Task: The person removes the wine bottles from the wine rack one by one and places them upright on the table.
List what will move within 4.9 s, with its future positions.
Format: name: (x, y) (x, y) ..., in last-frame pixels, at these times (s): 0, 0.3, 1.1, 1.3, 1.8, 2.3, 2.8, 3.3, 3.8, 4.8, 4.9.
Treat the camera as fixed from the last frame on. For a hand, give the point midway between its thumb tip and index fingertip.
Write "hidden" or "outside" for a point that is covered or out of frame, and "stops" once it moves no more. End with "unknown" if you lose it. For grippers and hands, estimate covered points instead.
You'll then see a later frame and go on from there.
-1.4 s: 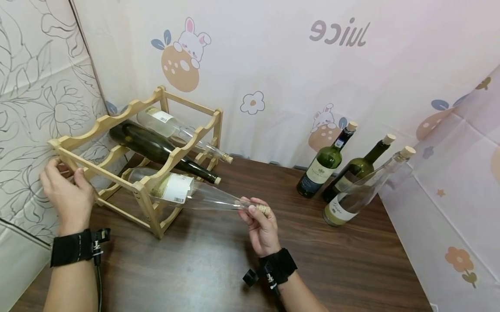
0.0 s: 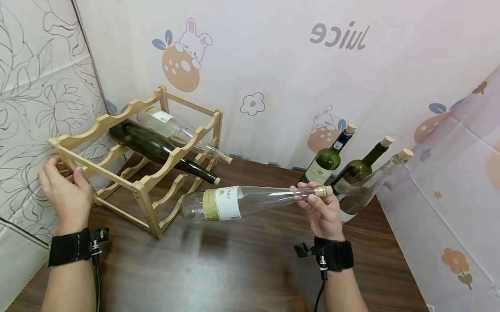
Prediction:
clear wine bottle with yellow and white label: (247, 200) (261, 201) (282, 192) (286, 189) (301, 184) (314, 182) (324, 181) (329, 183) (328, 184) (325, 180) (325, 181)
right hand: (317, 192) (327, 187) (337, 169) (337, 166) (342, 160) (350, 158) (358, 157) (361, 157) (361, 157) (357, 150) (358, 150)

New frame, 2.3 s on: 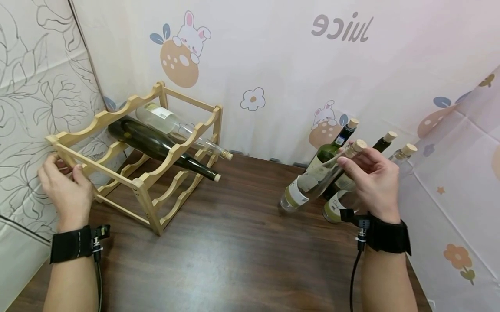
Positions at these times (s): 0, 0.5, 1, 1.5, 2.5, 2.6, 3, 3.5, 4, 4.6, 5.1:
clear wine bottle with yellow and white label: (316, 179) (326, 179) (330, 180) (330, 181) (326, 177) stops
right hand: (352, 154) (360, 153) (364, 153) (363, 153) (359, 146) (360, 146) (362, 145) (374, 145) (317, 169) (254, 176) (222, 172)

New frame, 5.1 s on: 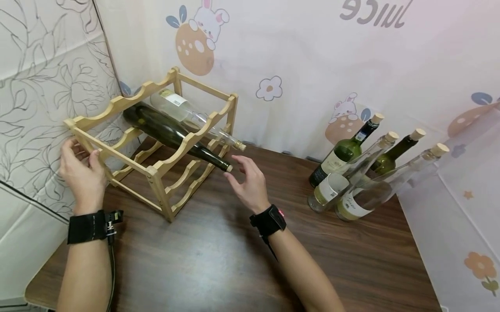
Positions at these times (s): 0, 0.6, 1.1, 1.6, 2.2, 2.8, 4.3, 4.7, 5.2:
tall dark green wine bottle: (170, 133) (170, 134) (171, 134) (172, 134) (178, 137) (191, 142) (226, 161) (242, 164) (262, 180)
right hand: (235, 165) (229, 161) (227, 162) (223, 158) (230, 159) (247, 166) (285, 180) (305, 180) (325, 182)

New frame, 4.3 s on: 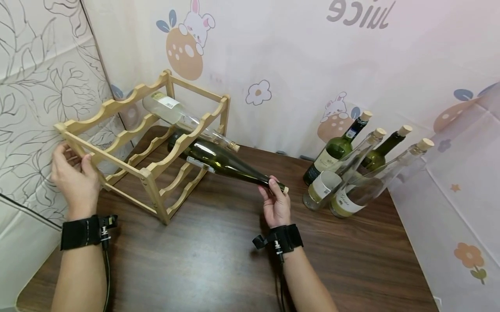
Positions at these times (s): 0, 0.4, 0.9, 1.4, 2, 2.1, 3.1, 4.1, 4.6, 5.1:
tall dark green wine bottle: (220, 161) (235, 164) (256, 178) (270, 182) (295, 178) (298, 178) (361, 199) (386, 211) stops
right hand: (279, 179) (299, 178) (318, 180) (331, 180) (355, 168) (357, 167) (415, 161) (443, 177) (439, 180) (436, 181)

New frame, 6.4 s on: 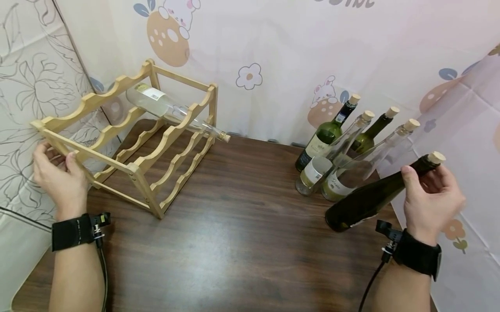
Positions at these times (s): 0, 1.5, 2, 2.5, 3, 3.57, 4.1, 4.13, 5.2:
right hand: (426, 161) (314, 157) (277, 156) (256, 158) (243, 154) (235, 153) (234, 152) (234, 151) (232, 143)

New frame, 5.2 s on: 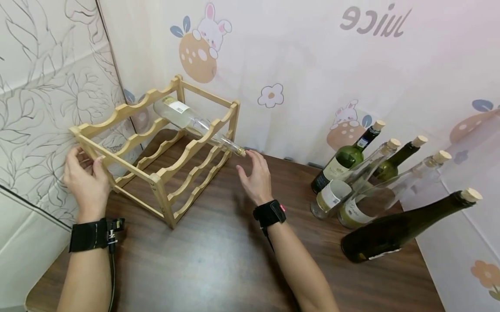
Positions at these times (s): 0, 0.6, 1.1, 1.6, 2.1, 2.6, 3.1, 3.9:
right hand: (249, 158) (245, 155) (245, 154) (245, 154) (245, 154) (240, 148) (241, 146) (243, 144)

